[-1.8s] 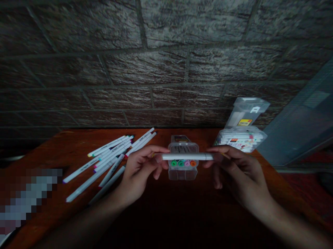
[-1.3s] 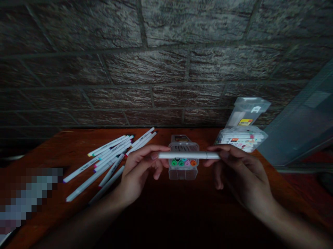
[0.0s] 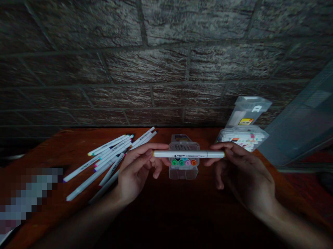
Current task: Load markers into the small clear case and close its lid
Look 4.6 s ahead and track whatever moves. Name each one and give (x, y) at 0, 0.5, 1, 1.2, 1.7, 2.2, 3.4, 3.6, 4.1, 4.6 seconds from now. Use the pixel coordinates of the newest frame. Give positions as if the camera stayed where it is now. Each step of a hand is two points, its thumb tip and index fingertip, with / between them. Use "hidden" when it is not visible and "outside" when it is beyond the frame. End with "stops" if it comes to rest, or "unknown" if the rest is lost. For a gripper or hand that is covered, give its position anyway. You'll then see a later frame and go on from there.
left hand: (154, 149)/(169, 145) (154, 149)/(168, 145) (158, 146)/(167, 146) (163, 150)/(169, 148) (172, 160)/(169, 155) (173, 162)/(170, 157) (161, 148)/(169, 148) (160, 148)/(168, 148) (158, 145)/(168, 147) (156, 148)/(168, 147)
right hand: (224, 147)/(213, 148) (225, 146)/(213, 148) (216, 151)/(210, 150) (215, 151)/(209, 151) (203, 163)/(205, 157) (201, 165)/(207, 159) (214, 154)/(209, 154) (216, 153)/(209, 152) (222, 149)/(211, 150) (223, 148)/(212, 149)

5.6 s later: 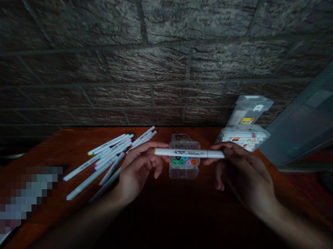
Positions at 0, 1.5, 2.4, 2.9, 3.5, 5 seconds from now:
white marker with yellow ends: (189, 153) (228, 146) (221, 167) (207, 146) (183, 121) (182, 122)
left hand: (155, 149)/(168, 145) (241, 164)/(236, 157) (224, 171)/(225, 161) (211, 154)/(207, 143) (180, 129)/(182, 125) (172, 115)/(177, 109)
right hand: (224, 148)/(213, 149) (218, 156)/(211, 149) (213, 158)/(207, 147) (216, 154)/(211, 146) (180, 129)/(181, 119) (176, 137)/(185, 123)

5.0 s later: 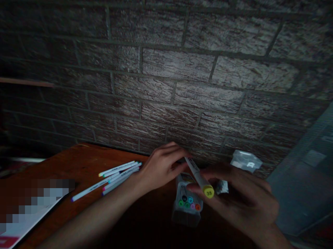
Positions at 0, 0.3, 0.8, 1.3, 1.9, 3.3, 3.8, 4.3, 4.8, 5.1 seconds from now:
white marker with yellow ends: (197, 174) (197, 175) (197, 176) (198, 175) (198, 172) (203, 159) (203, 160) (202, 159) (203, 153) (192, 168)
left hand: (188, 163)/(191, 160) (189, 165)/(194, 162) (191, 168)/(194, 167) (190, 168)/(194, 165) (189, 167)/(189, 164) (198, 172)/(200, 164) (199, 173)/(199, 164) (197, 170)/(198, 163) (185, 160)/(187, 158) (183, 162)/(187, 160)
right hand: (196, 186)/(203, 181) (195, 186)/(202, 182) (197, 188)/(203, 182) (196, 186)/(200, 179) (202, 183)/(201, 177) (214, 152)/(209, 149) (214, 152)/(208, 149) (214, 151)/(209, 148) (211, 151)/(212, 148) (195, 180)/(193, 171)

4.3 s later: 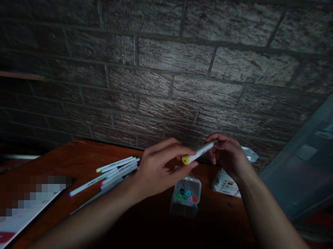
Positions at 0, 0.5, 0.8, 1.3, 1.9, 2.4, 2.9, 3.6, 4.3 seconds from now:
white marker with yellow ends: (200, 152) (201, 146) (190, 161) (190, 167) (208, 152) (210, 148) (208, 148) (201, 147) (213, 159)
left hand: (194, 163)/(195, 156) (182, 154)/(184, 153) (181, 156)/(185, 154) (184, 159)/(190, 160) (189, 162)/(188, 159) (186, 155)/(192, 152) (184, 152)/(185, 149) (178, 144)/(180, 145) (186, 159)/(190, 155)
right hand: (212, 145)/(207, 142) (209, 144)/(210, 142) (193, 173)/(191, 164) (194, 177)/(188, 169) (217, 152)/(218, 147) (222, 144)/(222, 142) (223, 151)/(220, 143) (216, 156)/(213, 148) (228, 168)/(229, 158)

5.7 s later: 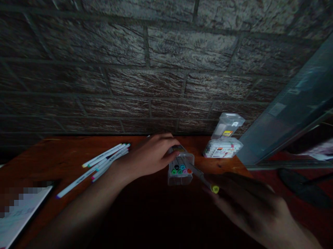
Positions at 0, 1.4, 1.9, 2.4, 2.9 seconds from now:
white marker with yellow ends: (197, 172) (185, 164) stops
right hand: (221, 189)/(207, 184) (193, 173)/(188, 171) (192, 172)/(185, 164) (195, 176)/(184, 161) (198, 176)/(187, 163)

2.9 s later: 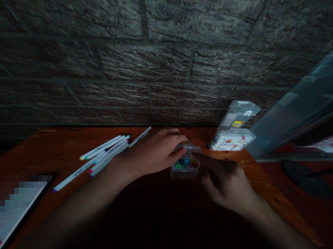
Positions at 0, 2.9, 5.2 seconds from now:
white marker with gray ends: hidden (116, 176) (155, 123)
right hand: (206, 172)/(193, 157) (192, 153)/(191, 150) unknown

